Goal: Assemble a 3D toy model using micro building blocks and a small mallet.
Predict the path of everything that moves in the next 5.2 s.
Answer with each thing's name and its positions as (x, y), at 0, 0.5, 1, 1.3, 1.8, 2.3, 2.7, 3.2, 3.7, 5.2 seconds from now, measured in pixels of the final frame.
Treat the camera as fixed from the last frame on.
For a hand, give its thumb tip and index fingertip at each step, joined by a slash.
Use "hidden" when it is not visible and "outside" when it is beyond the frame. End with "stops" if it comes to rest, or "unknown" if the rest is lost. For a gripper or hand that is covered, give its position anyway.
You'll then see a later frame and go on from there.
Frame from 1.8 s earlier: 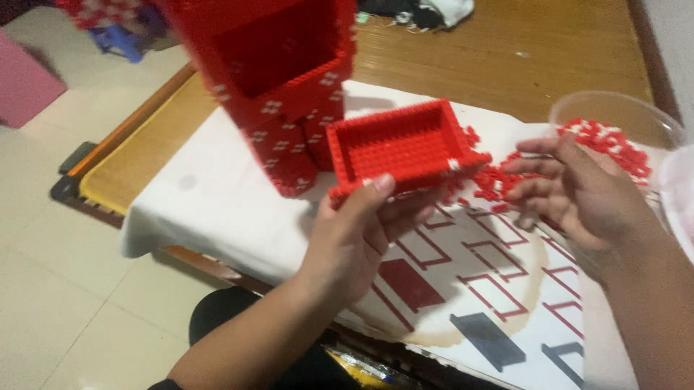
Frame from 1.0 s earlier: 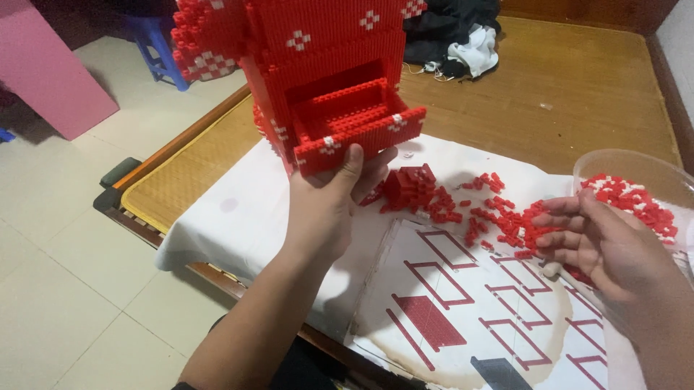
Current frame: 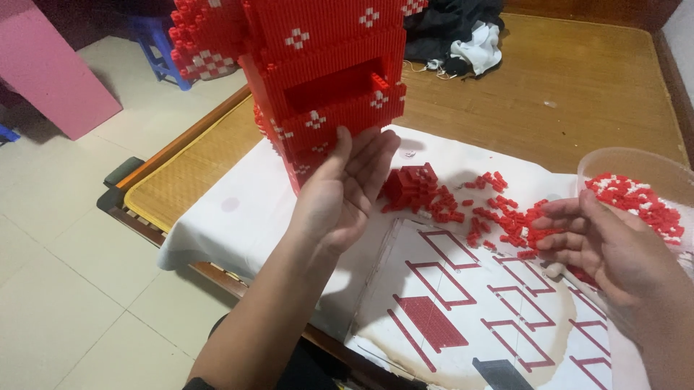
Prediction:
red block drawer: (342, 110) (343, 111) (315, 119) (315, 119) (315, 119) (315, 119) (315, 119) (315, 119) (315, 119) (326, 116)
large red block figure with white flowers: (325, 70) (325, 70) (325, 70) (325, 70) (320, 77) (318, 77) (310, 77) (306, 78) (312, 85) (319, 83)
left hand: (348, 130)/(376, 129) (375, 134)/(392, 107) (375, 194)/(357, 174) (320, 147)/(205, 91) (306, 150)/(286, 96) (304, 133)/(268, 78) (288, 126)/(277, 83) (270, 121)/(285, 79) (269, 136)/(235, 79) (341, 124)/(339, 112)
right hand: (585, 186)/(546, 212) (582, 190)/(547, 213) (581, 191)/(543, 218) (577, 194)/(542, 216) (573, 201)/(539, 222) (574, 200)/(539, 222) (573, 203)/(542, 221) (572, 202)/(540, 224) stops

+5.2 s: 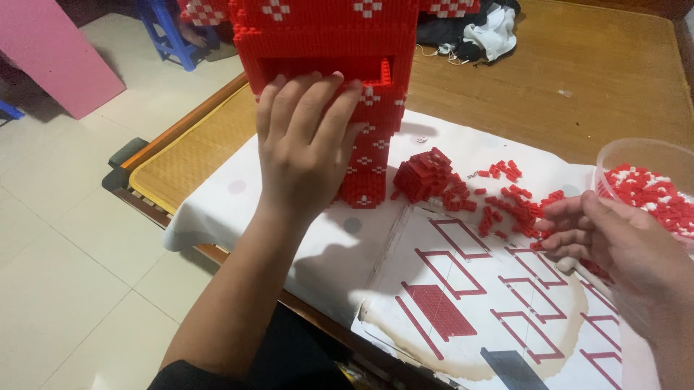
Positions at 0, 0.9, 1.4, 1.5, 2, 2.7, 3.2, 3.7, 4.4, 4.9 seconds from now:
left hand: (353, 104)/(351, 90) (391, 157)/(368, 119) (386, 161)/(375, 130) (388, 163)/(379, 136) (373, 167)/(340, 111) (373, 186)/(344, 132) (326, 147)/(307, 125) (359, 135)/(332, 79) (363, 142)/(331, 79) (363, 136)/(334, 85)

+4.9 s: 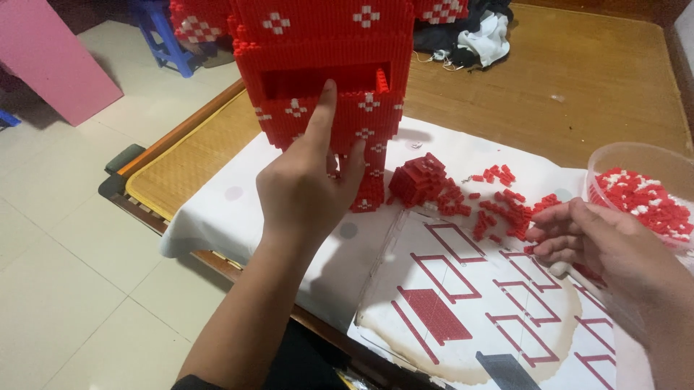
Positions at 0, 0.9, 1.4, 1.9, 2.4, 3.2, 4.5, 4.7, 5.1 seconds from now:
red block drawer: (331, 106) (331, 106) (331, 105) (331, 162) (324, 127) (328, 115) (328, 79) stops
left hand: (357, 142)/(327, 93) (327, 127)/(321, 85) (329, 111)/(326, 89) (319, 176)/(319, 172) (324, 148)/(317, 132) (322, 131)/(317, 104) (336, 92)/(311, 63) (329, 83)/(317, 65) (336, 84)/(316, 63)

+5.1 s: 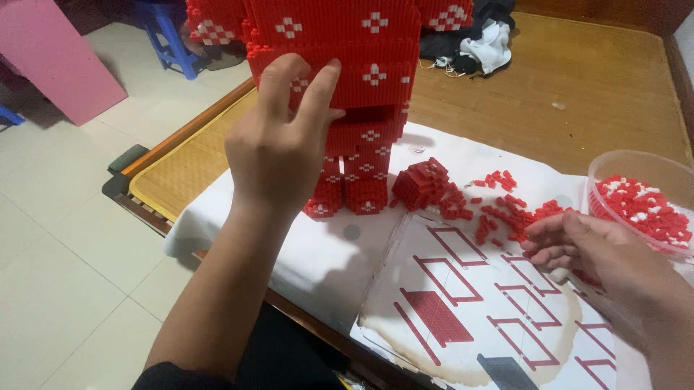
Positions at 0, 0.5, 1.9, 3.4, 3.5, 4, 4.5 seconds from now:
red block drawer: (336, 80) (337, 96) (336, 110) stops
left hand: (343, 89)/(325, 69) (338, 100)/(328, 84) (391, 176)/(379, 138) (273, 118)/(253, 98) (273, 118)/(252, 99) (324, 135)/(311, 101) (314, 128)/(311, 104)

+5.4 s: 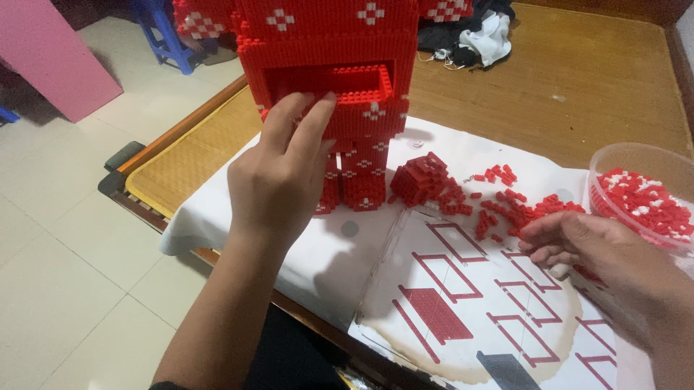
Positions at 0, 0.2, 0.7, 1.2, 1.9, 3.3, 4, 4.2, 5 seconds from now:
red block drawer: (332, 104) (330, 104) (329, 102) (332, 105) (331, 105) (389, 204) (569, 210) (565, 212) (569, 219)
left hand: (321, 127)/(324, 101) (316, 121)/(319, 98) (321, 119)/(316, 86) (322, 117)/(318, 99) (321, 123)/(320, 93) (336, 219)/(365, 209) (510, 214)/(546, 213) (502, 193)/(509, 185) (520, 322)/(520, 305)
right hand: (562, 213)/(527, 239) (562, 213)/(528, 238) (561, 212)/(526, 238) (560, 213)/(527, 238) (559, 211)/(527, 238) (566, 217)/(530, 240) (588, 213)/(571, 185) (590, 205)/(572, 186) (594, 199)/(573, 191)

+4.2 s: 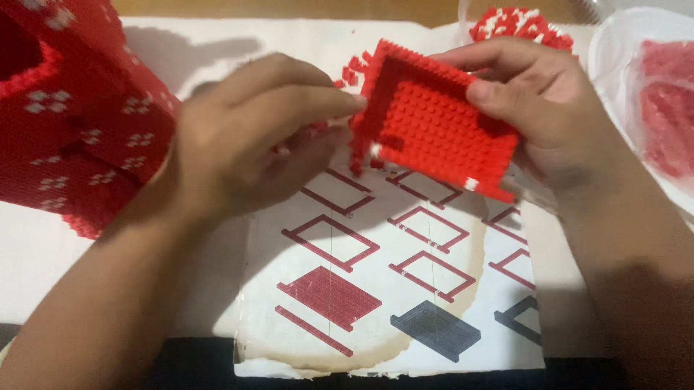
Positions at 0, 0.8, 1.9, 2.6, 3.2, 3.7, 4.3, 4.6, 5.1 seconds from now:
red block drawer: (436, 121) (457, 126) (447, 139) outside (684, 320) outside stops
stained paper instruction booklet: (388, 265) (388, 265) (388, 265) (418, 284) (379, 333) (375, 327) (348, 232) (384, 238) (397, 254)
left hand: (348, 119)/(348, 107) (423, 280)/(420, 252) (429, 292)/(434, 251) (306, 376)/(323, 348) outside outside/(276, 367) (323, 359)/(320, 308) (288, 335)/(290, 293) outside/(278, 330)
right hand: (468, 90)/(443, 64) (472, 76)/(446, 68) (445, 92)/(427, 95) (683, 125)/(646, 122) (659, 231)/(643, 233) outside (515, 340)/(528, 282) (562, 326)/(586, 264) (572, 300)/(609, 258)

